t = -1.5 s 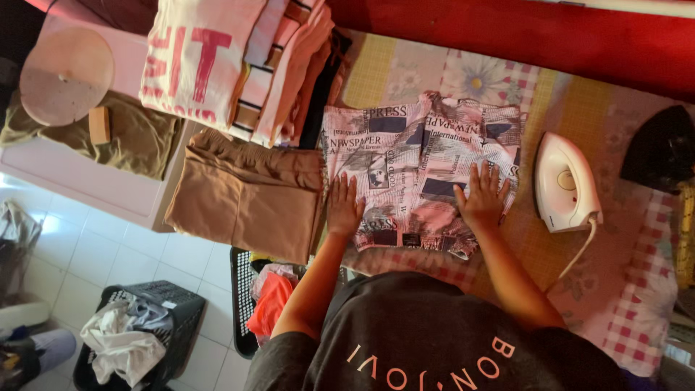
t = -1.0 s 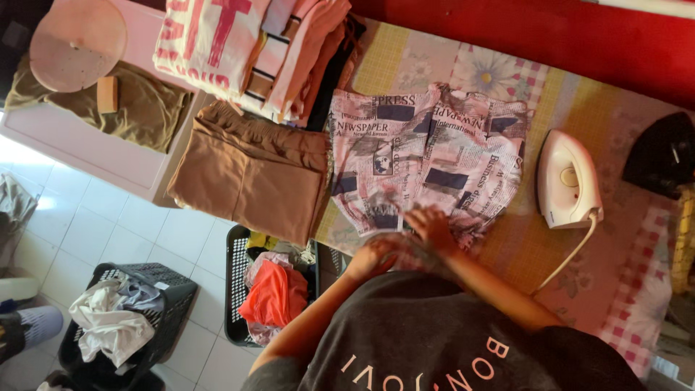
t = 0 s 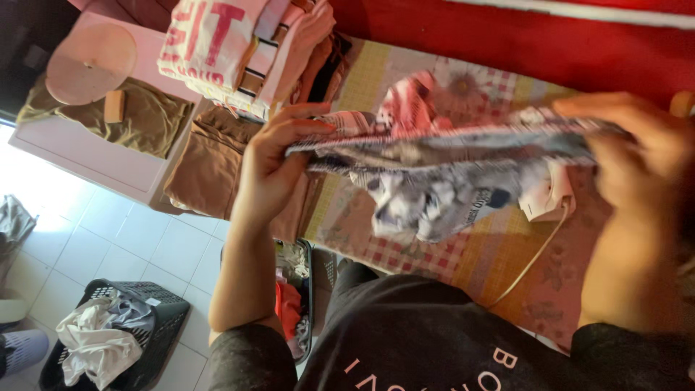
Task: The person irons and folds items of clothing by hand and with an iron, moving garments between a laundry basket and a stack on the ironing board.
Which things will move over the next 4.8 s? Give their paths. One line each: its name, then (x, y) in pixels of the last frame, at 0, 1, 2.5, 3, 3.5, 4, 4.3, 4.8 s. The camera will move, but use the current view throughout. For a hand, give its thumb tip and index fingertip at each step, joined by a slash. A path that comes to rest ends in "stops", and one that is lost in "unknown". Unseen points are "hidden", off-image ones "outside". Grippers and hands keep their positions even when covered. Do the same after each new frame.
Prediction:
newspaper-print shorts: (440, 163) (418, 168) (405, 180) (407, 169) (411, 181) (405, 194) (418, 77) (402, 150)
left hand: (300, 156)/(329, 131) (353, 238)/(359, 222) (365, 132)/(369, 122) (357, 118)/(355, 100) (386, 140)/(376, 117) (376, 144)/(367, 127) (366, 67)/(364, 53) (356, 220)/(364, 208)
right hand: (593, 123)/(574, 112) (457, 246)/(460, 236) (459, 138)/(458, 138) (452, 106)/(454, 102) (428, 136)/(441, 114) (430, 143)/(430, 134) (480, 67)/(484, 60) (460, 212)/(454, 203)

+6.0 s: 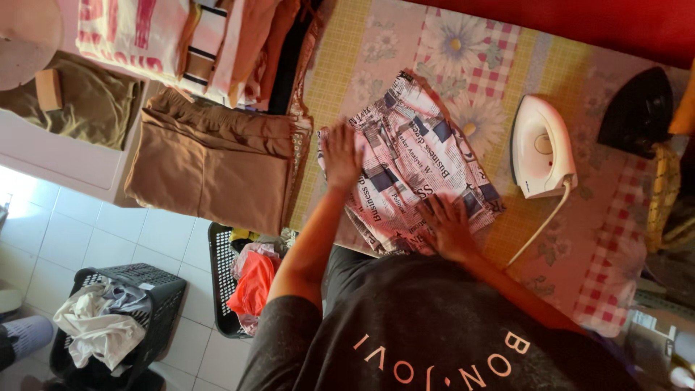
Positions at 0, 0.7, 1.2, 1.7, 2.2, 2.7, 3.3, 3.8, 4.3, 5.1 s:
newspaper-print shorts: (410, 168) (412, 168) (417, 171) (406, 163) (407, 169) (409, 176) (413, 180) (407, 175) (391, 173) (385, 174)
white electric iron: (542, 148) (542, 148) (542, 148) (542, 148) (542, 148) (542, 148) (542, 148) (539, 135) (427, 153) (368, 124)
left hand: (364, 146)/(351, 123) (422, 209)/(424, 177) (369, 134)/(355, 113) (329, 164)/(326, 162) (319, 194)/(315, 197) (401, 199)/(391, 171) (349, 129)/(347, 114) (340, 119)/(330, 110) (331, 117)/(326, 110) (320, 107)/(320, 107)
right hand: (420, 231)/(422, 203) (474, 207)/(489, 202) (475, 214)/(486, 205) (491, 154)/(504, 149) (473, 204)/(479, 199) (414, 200)/(424, 172) (485, 138)/(488, 131) (522, 129)/(544, 104) (420, 147)/(419, 126) (351, 123)/(351, 102)

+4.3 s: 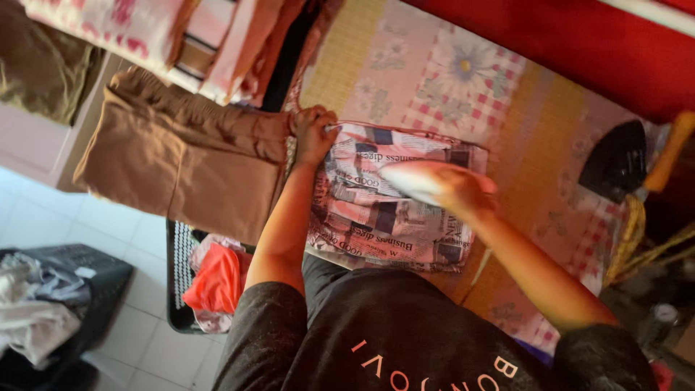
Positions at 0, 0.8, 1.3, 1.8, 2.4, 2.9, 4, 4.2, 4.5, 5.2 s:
newspaper-print shorts: (393, 198) (387, 200) (401, 191) (405, 188) (408, 196) (409, 198) (417, 192) (408, 190) (406, 192) (401, 95)
white electric iron: (434, 185) (374, 146) (482, 159) (427, 220) (479, 245) (529, 255) (558, 224) stops
left hand: (337, 129)/(333, 121) (329, 118)/(328, 118) (345, 123)/(339, 118) (360, 191)/(353, 168) (354, 199)/(350, 176) (386, 225)/(385, 204) (427, 231)/(433, 201) (413, 236)/(422, 216) (439, 262)/(449, 248) (350, 100)/(339, 81)
right hand: (431, 181)/(433, 159) (364, 144)/(367, 122) (476, 152)/(483, 136) (416, 224)/(410, 206) (465, 239)/(470, 219) (516, 240)/(540, 226) (448, 225)/(468, 204) (461, 211)/(483, 194) (473, 158)/(508, 145) (519, 43)/(525, 18)

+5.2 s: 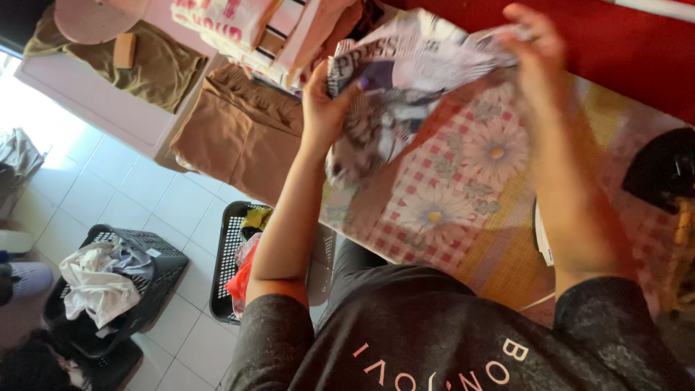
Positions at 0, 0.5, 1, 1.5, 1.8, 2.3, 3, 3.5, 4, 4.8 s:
newspaper-print shorts: (402, 81) (418, 175) (416, 174) (411, 162) (415, 160) (407, 175) (406, 170) (397, 171) (397, 171) (402, 166)
white electric iron: (542, 234) (542, 234) (542, 234) (542, 234) (542, 234) (542, 234) (542, 234) (546, 205) (369, 202) (453, 208)
left hand: (359, 86)/(350, 70) (345, 239)/(358, 222) (357, 185)/(358, 185) (354, 187)/(352, 184) (352, 175)/(352, 175) (347, 195)/(344, 195) (366, 197)/(357, 173) (336, 214)/(328, 209) (333, 218)/(324, 218) (374, 205)/(361, 183)
right hand: (510, 41)/(514, 20) (486, 246)/(480, 242) (481, 207)/(475, 199) (462, 185)/(471, 180) (475, 170)/(482, 165) (475, 187)/(478, 180) (449, 189)/(462, 162) (552, 192)/(573, 177) (371, 199)/(366, 179) (455, 206)/(457, 185)

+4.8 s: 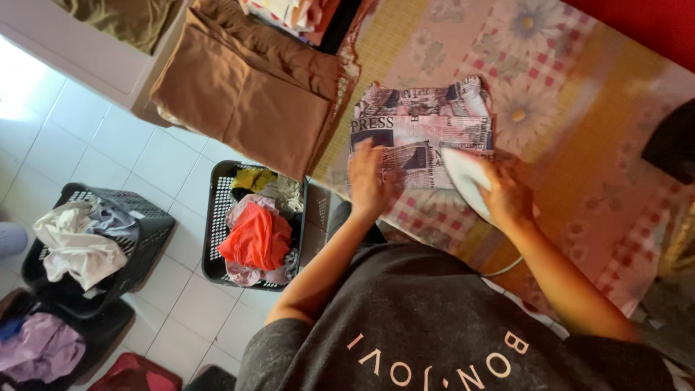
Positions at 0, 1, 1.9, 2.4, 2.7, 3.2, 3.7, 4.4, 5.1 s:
newspaper-print shorts: (421, 136) (432, 144) (428, 139) (434, 139) (431, 141) (439, 139) (433, 143) (411, 150) (386, 153)
white electric iron: (478, 185) (473, 164) (445, 151) (429, 155) (492, 159) (539, 149) stops
left hand: (389, 176)/(378, 151) (388, 163)/(379, 133) (378, 159)/(371, 130) (379, 155)/(372, 129) (382, 158)/(372, 131) (379, 158)/(372, 131) (388, 186)/(379, 159) (355, 183)/(333, 166) (343, 188)/(342, 181)
right hand: (476, 182)/(481, 160) (471, 161)/(481, 139) (440, 146)/(446, 125) (419, 150)/(426, 127) (491, 150)/(505, 134) (528, 161)/(530, 155) (478, 178)/(493, 159) (464, 165)/(497, 144) (433, 162)/(444, 160)

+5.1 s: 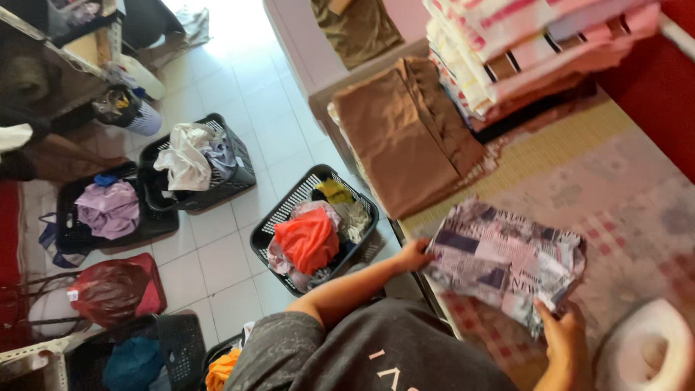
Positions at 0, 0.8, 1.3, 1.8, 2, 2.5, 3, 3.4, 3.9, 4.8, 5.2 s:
newspaper-print shorts: (505, 261) (466, 105) (425, 128) (406, 128) (416, 135) (430, 144) (424, 140) (430, 167) (430, 167) (430, 167) hidden
left hand: (441, 256)/(443, 249) (392, 55)/(400, 51) (378, 86)/(377, 82) (427, 128)/(425, 88) (434, 138)/(435, 94) (442, 132)/(446, 96) (430, 128)/(433, 92) (414, 207)/(415, 171) (308, 291)/(306, 288) (309, 292)/(305, 294) (321, 289)/(294, 284)
right hand: (537, 299)/(547, 306) (516, 177)/(522, 170) (427, 194)/(444, 183) (424, 165)/(456, 149) (424, 165)/(455, 147) (435, 163)/(461, 146) (427, 165)/(453, 144) (428, 193)/(459, 170) (376, 288)/(386, 257) (359, 287)/(363, 276) (351, 293)/(356, 289)

